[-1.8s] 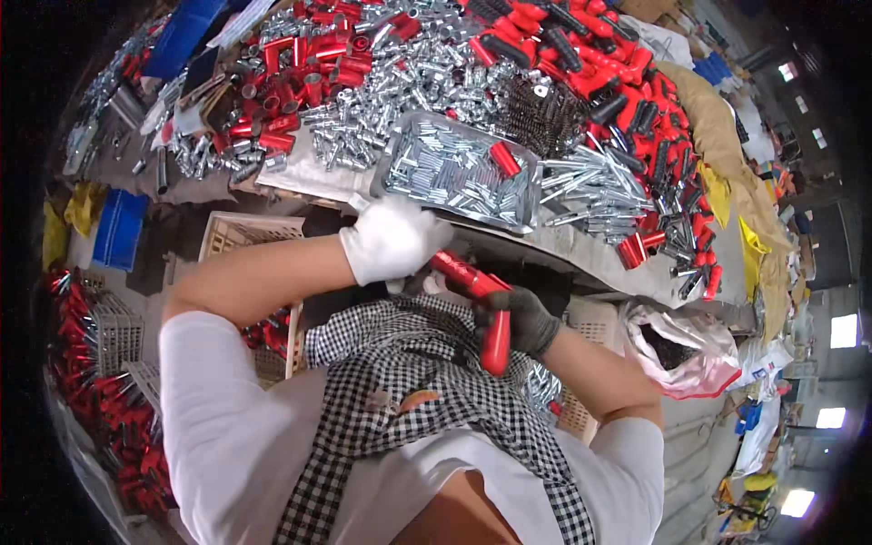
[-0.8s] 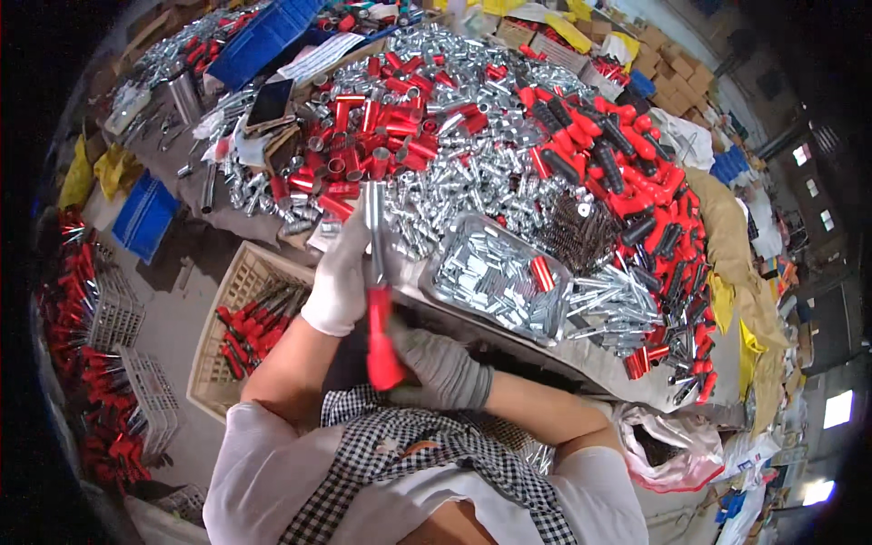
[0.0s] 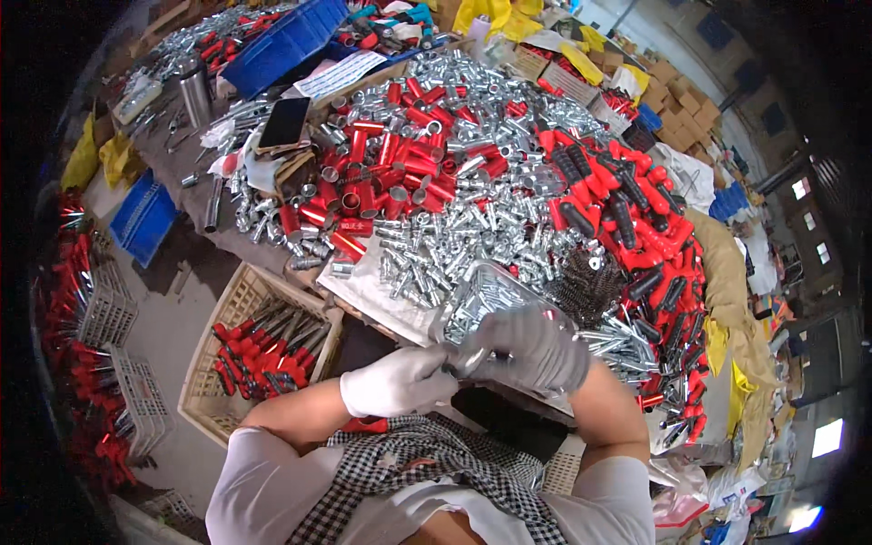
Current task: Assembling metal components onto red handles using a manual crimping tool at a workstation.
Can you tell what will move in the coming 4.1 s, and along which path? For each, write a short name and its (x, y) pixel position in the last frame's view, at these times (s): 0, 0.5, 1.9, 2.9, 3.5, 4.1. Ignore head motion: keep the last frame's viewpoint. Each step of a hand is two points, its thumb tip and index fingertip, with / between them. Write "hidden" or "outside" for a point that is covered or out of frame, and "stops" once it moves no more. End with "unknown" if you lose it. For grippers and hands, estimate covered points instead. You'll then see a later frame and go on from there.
red-handled tool with steel barrel: (402, 388) (407, 385) (456, 418) (467, 427) stops
left hand: (451, 389)/(460, 374) (453, 383)/(460, 360) (468, 437)/(461, 421) (465, 445)/(466, 421) (456, 428)/(463, 409) (459, 412)/(460, 417)
right hand: (477, 371)/(461, 347) (476, 363)/(453, 295) (498, 435)/(503, 361) (498, 431)/(512, 408) (495, 440)/(497, 406) (482, 435)/(472, 427)

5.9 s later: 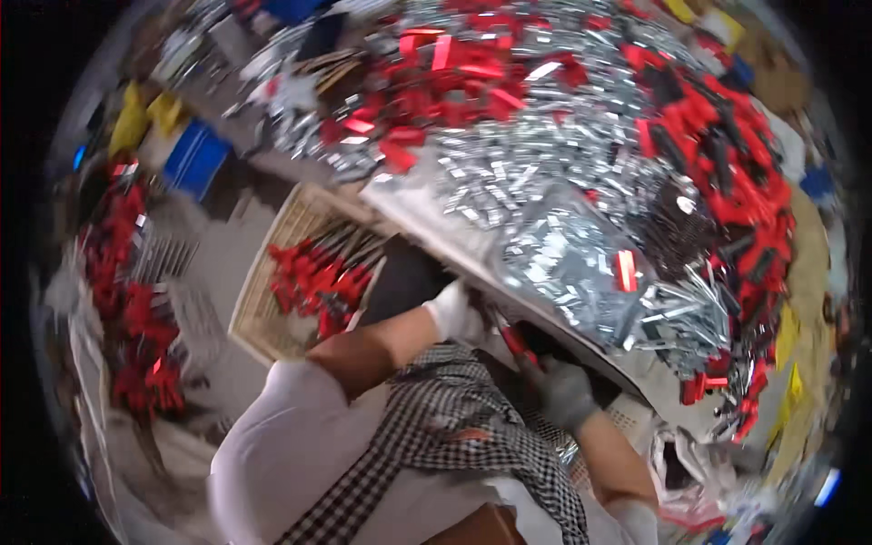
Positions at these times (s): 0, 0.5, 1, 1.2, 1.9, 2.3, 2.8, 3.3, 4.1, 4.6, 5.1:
red-handled tool with steel barrel: (507, 335) (419, 318) (265, 271) (262, 220) hidden hidden hidden hidden hidden hidden hidden
steel rod assembly: hidden hidden hidden hidden hidden hidden (569, 336) (583, 354) (543, 353) (613, 325) (603, 338)
left hand: (483, 281)/(506, 287) (331, 241)/(360, 251) (292, 281)/(289, 276) (298, 241)/(295, 235) (273, 247)/(270, 240) (356, 223)/(362, 209) (607, 129)/(598, 96) (616, 101)/(606, 80) (542, 371)/(547, 353) (665, 112)/(628, 75) (620, 77)/(602, 63)
right hand: (526, 388)/(522, 358) (476, 339)/(447, 333) (469, 346)/(461, 339) (475, 350)/(471, 341) (576, 372)/(590, 347) (648, 342)/(664, 324) (561, 352)/(558, 331) (599, 355)/(570, 356) (524, 372)/(550, 326) (622, 373)/(614, 329) (605, 378)/(592, 348)

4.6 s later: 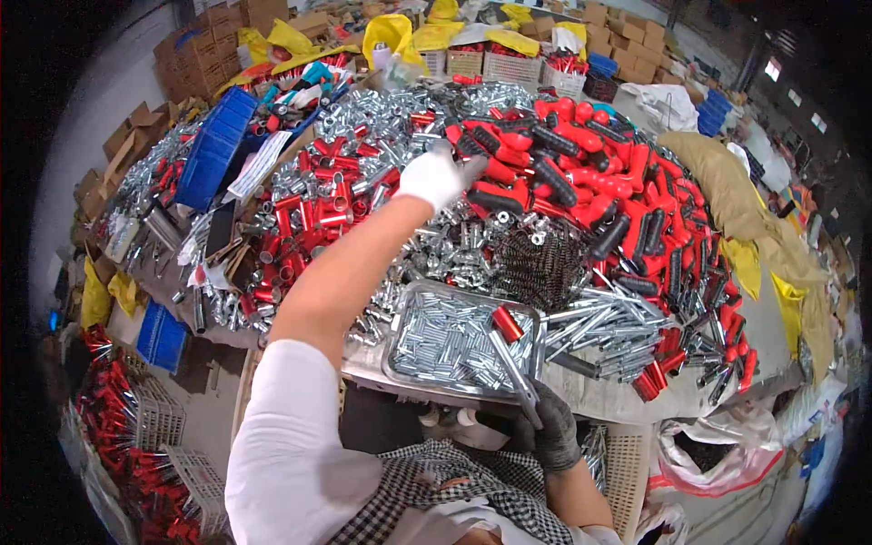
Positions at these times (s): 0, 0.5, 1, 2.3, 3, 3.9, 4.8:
steel rod assembly: (514, 371) (510, 385) (514, 396) (469, 430) (522, 407) (533, 410) (514, 407)
left hand: (486, 169)/(451, 156) (443, 163)/(429, 157) (469, 161)/(460, 157) (450, 446)/(460, 431) (541, 346)/(556, 329) (567, 226)/(562, 217) (437, 301)/(451, 290)
right hand: (534, 407)/(525, 373) (525, 417)/(509, 398) (515, 424)/(526, 394) (477, 447)/(479, 415) (524, 429)/(533, 410) (534, 430)/(541, 408) (518, 429)/(529, 412)

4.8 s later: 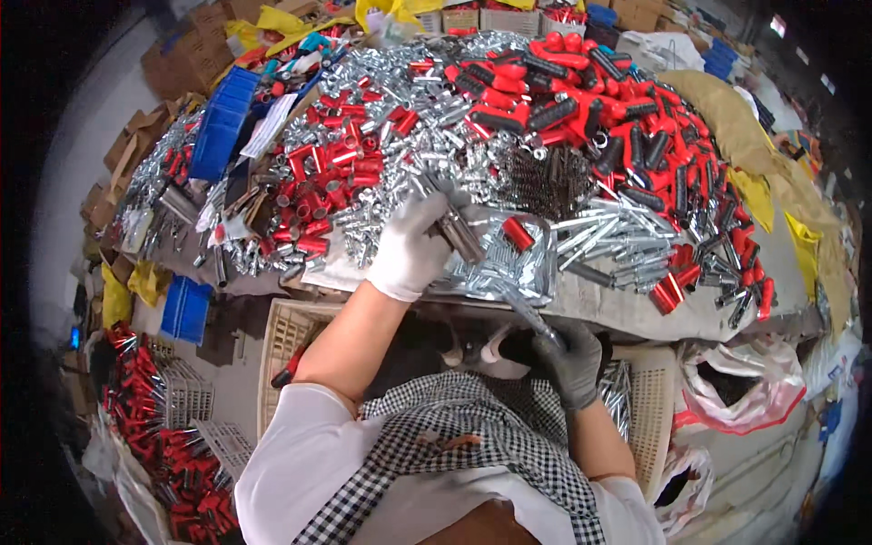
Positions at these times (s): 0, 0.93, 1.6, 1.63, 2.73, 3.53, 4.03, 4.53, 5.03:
red cylindrical sleeve: (518, 234) (518, 234) (518, 234) (518, 234) (518, 234) (518, 234) (518, 234) (514, 217) (508, 196)
steel rod assembly: (530, 316) (497, 336) (530, 325) (527, 327) hidden hidden hidden hidden hidden
steel barrel tube: (454, 229) (473, 295) (508, 310) (509, 314) (496, 356) (519, 349) (532, 343) (542, 322) (564, 319)
left hand: (442, 202)/(455, 193) (492, 295)/(487, 293) (489, 280)/(496, 277) (494, 292)/(498, 289) (482, 374)/(477, 354) (512, 367)/(513, 328) (525, 358)/(531, 324) (541, 251)/(561, 215) (506, 200)/(518, 188)
right hand: (535, 339)/(546, 321) (487, 355)/(494, 325) (517, 337)/(527, 311) (513, 339)/(523, 311) (495, 374)/(501, 342) (532, 373)/(542, 349) (546, 371)/(561, 336) (556, 365)/(558, 333) (572, 362)/(561, 339)

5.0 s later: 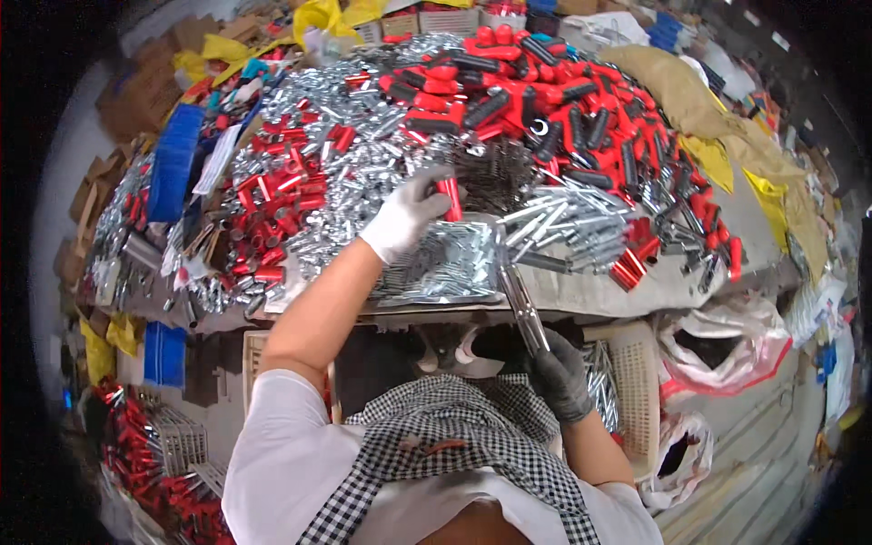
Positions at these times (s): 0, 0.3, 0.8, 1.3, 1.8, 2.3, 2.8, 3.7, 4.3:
red cylindrical sleeve: (450, 199) (427, 235) (443, 294) (414, 293) (393, 301) (427, 312) (431, 317) (417, 304) (441, 382)
steel barrel tube: (525, 312) (489, 318) (467, 338) (430, 356) hidden hidden hidden hidden hidden
red and black pistol-grip handle: hidden hidden hidden hidden hidden hidden hidden (547, 300) (522, 354)
left hand: (449, 203)/(460, 189) (423, 257)/(437, 236) (444, 298)/(452, 261) (412, 319)/(438, 325) (409, 333)/(405, 328) (430, 336)/(426, 309) (437, 335)/(432, 316) (398, 312)/(395, 297) (420, 405)/(417, 388)
right hand: (537, 353)/(525, 332) (516, 358)/(495, 341) (480, 355)/(461, 341) (439, 367)/(430, 350) (543, 196)/(547, 182) (503, 272)/(498, 257) (501, 249)/(507, 197) (540, 316)/(528, 278) (502, 391)/(475, 373)

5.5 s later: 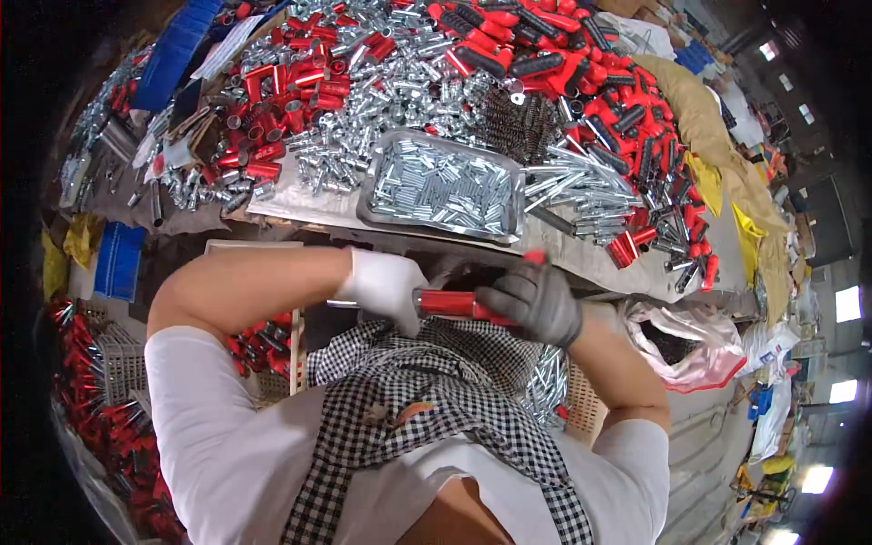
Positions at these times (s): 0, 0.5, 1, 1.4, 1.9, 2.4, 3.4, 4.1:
red cylindrical sleeve: (444, 304) (433, 274) (364, 225) hidden hidden hidden hidden hidden
steel barrel tube: (365, 300) (352, 233) (341, 157) (375, 243) (385, 242) (373, 233) (368, 203) (372, 222)
red and black pistol-grip handle: (515, 296) (477, 311) (386, 288) (323, 308) (318, 314) (316, 313) hidden hidden
left hand: (418, 330)/(405, 318) (407, 254)/(401, 248) (354, 185)/(352, 154) (366, 258)/(386, 247) (386, 256)/(402, 242) (376, 252)/(395, 227) (377, 210)/(379, 202) (383, 229)/(389, 212)
right hand: (495, 314)/(477, 284) (465, 308)/(451, 292) (377, 311)/(377, 240) (429, 138)/(442, 126) (447, 153)/(440, 139) (386, 219)/(372, 207) (360, 43)/(376, 27) (386, 29)/(392, 23)

